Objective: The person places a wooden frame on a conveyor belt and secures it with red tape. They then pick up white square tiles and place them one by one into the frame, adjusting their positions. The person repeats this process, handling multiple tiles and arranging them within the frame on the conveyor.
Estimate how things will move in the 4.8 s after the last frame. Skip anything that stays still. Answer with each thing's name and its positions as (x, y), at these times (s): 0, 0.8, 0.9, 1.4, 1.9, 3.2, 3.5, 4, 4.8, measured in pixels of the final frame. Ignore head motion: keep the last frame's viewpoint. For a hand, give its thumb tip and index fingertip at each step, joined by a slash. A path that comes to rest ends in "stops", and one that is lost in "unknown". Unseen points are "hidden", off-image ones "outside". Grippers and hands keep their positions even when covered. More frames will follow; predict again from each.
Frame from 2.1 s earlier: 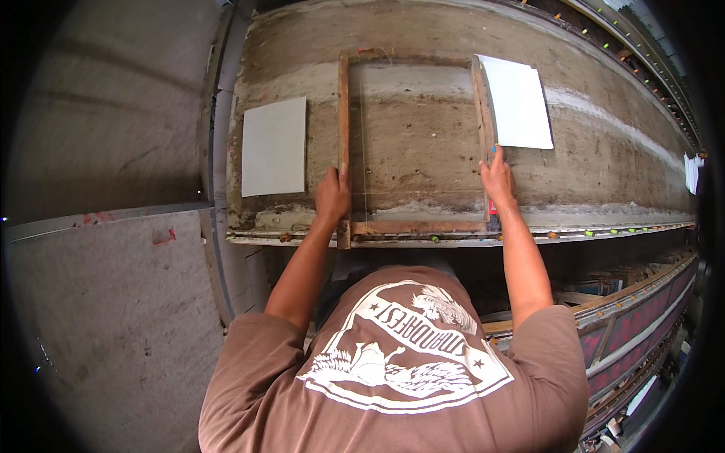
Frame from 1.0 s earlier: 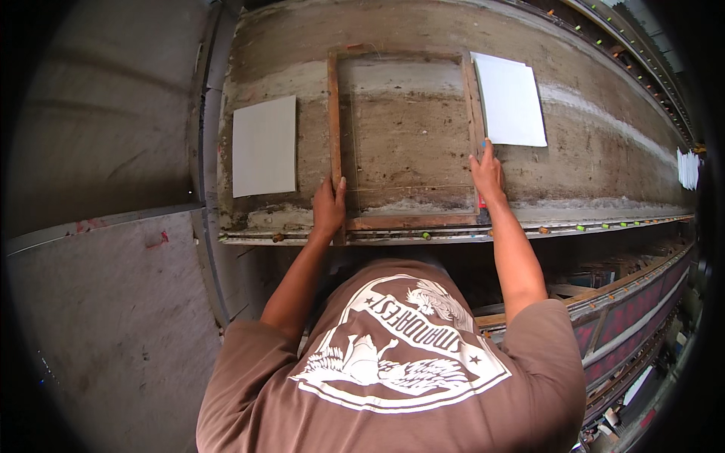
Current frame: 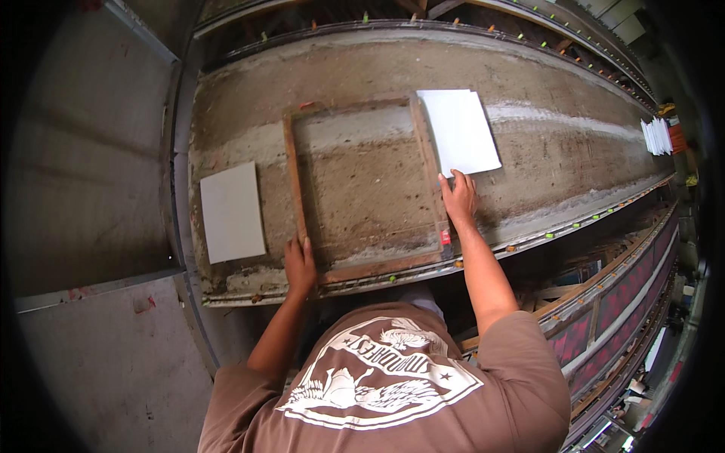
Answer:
white square tile: (460, 131) (476, 127) (468, 124) (392, 149) (360, 182) (357, 187) stops
left hand: (308, 242)/(295, 232) (386, 187)/(370, 176) (412, 166)/(399, 159) (356, 180)/(354, 171) (334, 211)/(321, 205) (326, 214)/(318, 208) (326, 215)/(318, 209) (325, 215)/(317, 211) (338, 209)/(316, 189)
right hand: (441, 179)/(458, 168) (504, 144)/(509, 149) (502, 146)/(502, 152) (432, 154)/(436, 144) (392, 183)/(405, 165) (388, 188)/(400, 169) stops

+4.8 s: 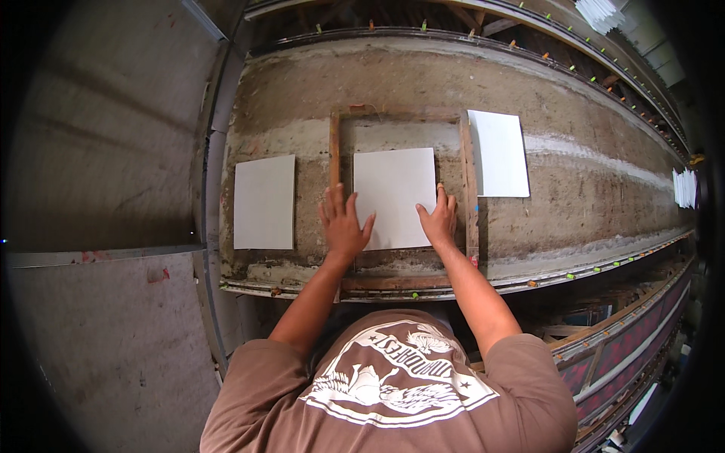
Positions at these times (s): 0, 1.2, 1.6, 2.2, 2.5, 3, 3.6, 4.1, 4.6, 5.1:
white square tile: (498, 154) (498, 154) (498, 154) (498, 154) (498, 154) (498, 154) (498, 154) (498, 154) (489, 153) (558, 184)
right hand: (421, 206)/(440, 185) (411, 175)/(414, 177) (416, 144)/(422, 158) (410, 149)/(415, 161) (406, 184)/(413, 193) (405, 217)/(410, 217) (372, 150)/(376, 153) (450, 157)/(459, 151) (504, 179)/(524, 174) (565, 208)/(564, 215)

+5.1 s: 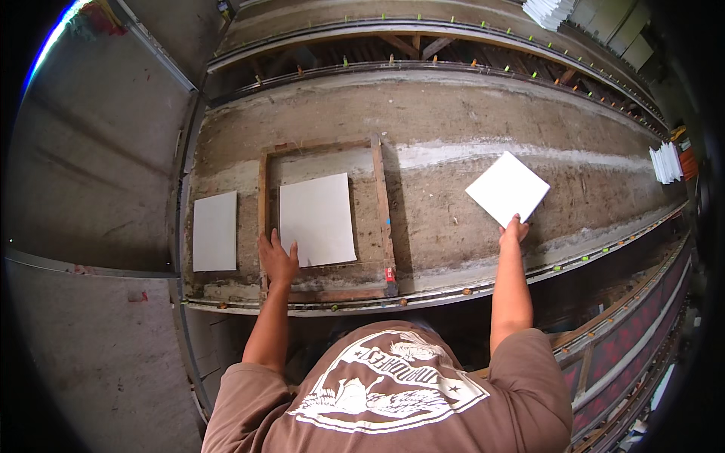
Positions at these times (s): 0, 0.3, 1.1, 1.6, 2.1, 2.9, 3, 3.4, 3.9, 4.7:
wooden frame: (324, 220) (324, 220) (321, 216) (370, 200) (421, 211) (439, 210) stops
left hand: (293, 244)/(272, 229) (277, 253)/(256, 243) (265, 244)/(254, 243) (307, 228)/(292, 231) (362, 244)/(347, 250) (382, 245)/(368, 250) stops
right hand: (516, 213)/(519, 220) (496, 216)/(508, 218) (385, 233)/(398, 223) (439, 213)/(449, 207) (474, 225)/(483, 214) (487, 226)/(497, 212) stops

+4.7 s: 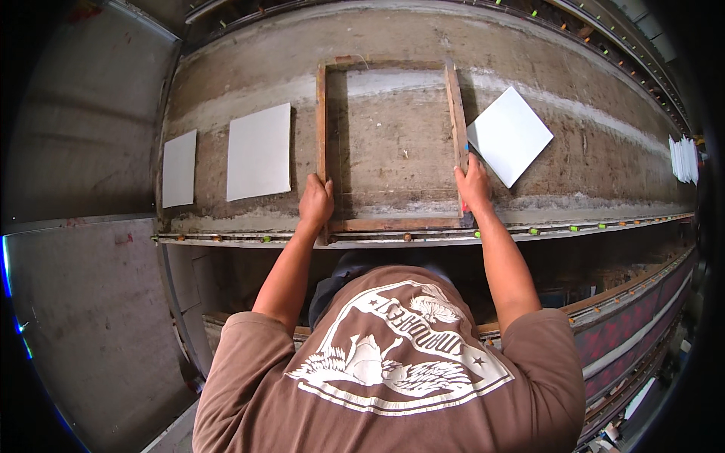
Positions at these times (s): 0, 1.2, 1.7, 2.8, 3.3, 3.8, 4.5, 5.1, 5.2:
white square tile: (510, 137) (507, 135) (458, 93) (386, 141) (384, 144) stops
left hand: (331, 181)/(318, 184) (403, 148)/(392, 131) (344, 138)/(338, 125) (349, 166)/(342, 165) stops
right hand: (456, 167)/(470, 154) (511, 152)/(529, 165) (492, 115)/(500, 106) (419, 148)/(429, 135) (418, 150)/(428, 136) stops

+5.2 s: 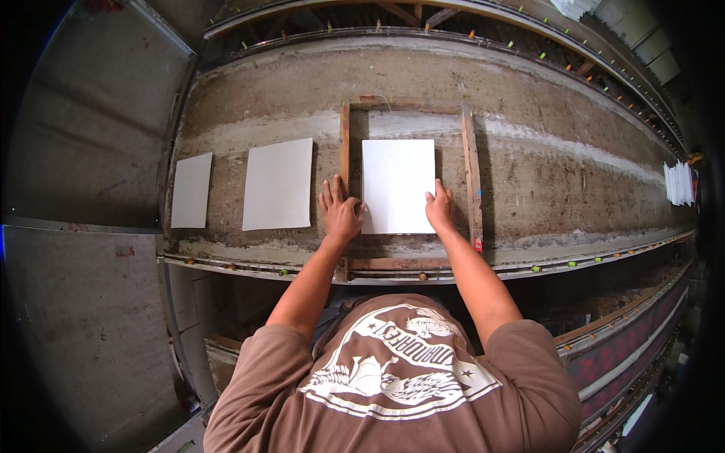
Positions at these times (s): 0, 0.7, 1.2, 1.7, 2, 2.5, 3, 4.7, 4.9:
wooden frame: (410, 182) (410, 182) (410, 182) (410, 182) (410, 182) (410, 182) (410, 182) (429, 172) (453, 166)
left hand: (363, 207)/(357, 203) (399, 191)/(384, 168) stops
right hand: (427, 193)/(439, 179) (405, 169)/(416, 148) (401, 172)/(415, 149) (398, 174)/(413, 150) unknown

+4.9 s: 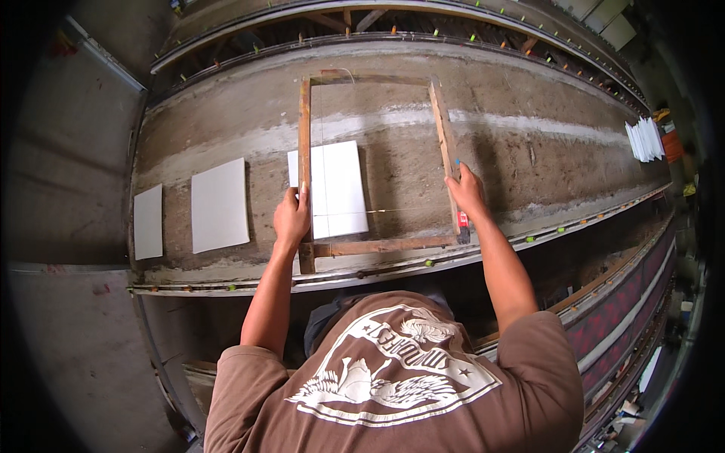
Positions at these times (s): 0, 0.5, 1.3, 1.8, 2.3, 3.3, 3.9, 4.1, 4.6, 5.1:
wooden frame: (377, 162) (425, 165) (430, 175) (433, 176) (441, 174) stops
left hand: (305, 187)/(299, 194) (365, 195)/(358, 195) (373, 206)/(367, 206) (378, 208)/(371, 205) (389, 208)/(383, 203) (392, 210)/(384, 205) (392, 214)/(380, 208) (392, 215)/(379, 208) (396, 216)/(382, 207) (437, 188)/(424, 175)
right hand: (447, 178)/(459, 163) (483, 180)/(491, 166) (485, 181)/(487, 172) (485, 190)/(491, 171) (491, 190)/(498, 171) (494, 189)/(501, 174) (495, 188)/(499, 175) (495, 188)/(500, 175) (496, 189)/(502, 176) (499, 193)/(504, 178)

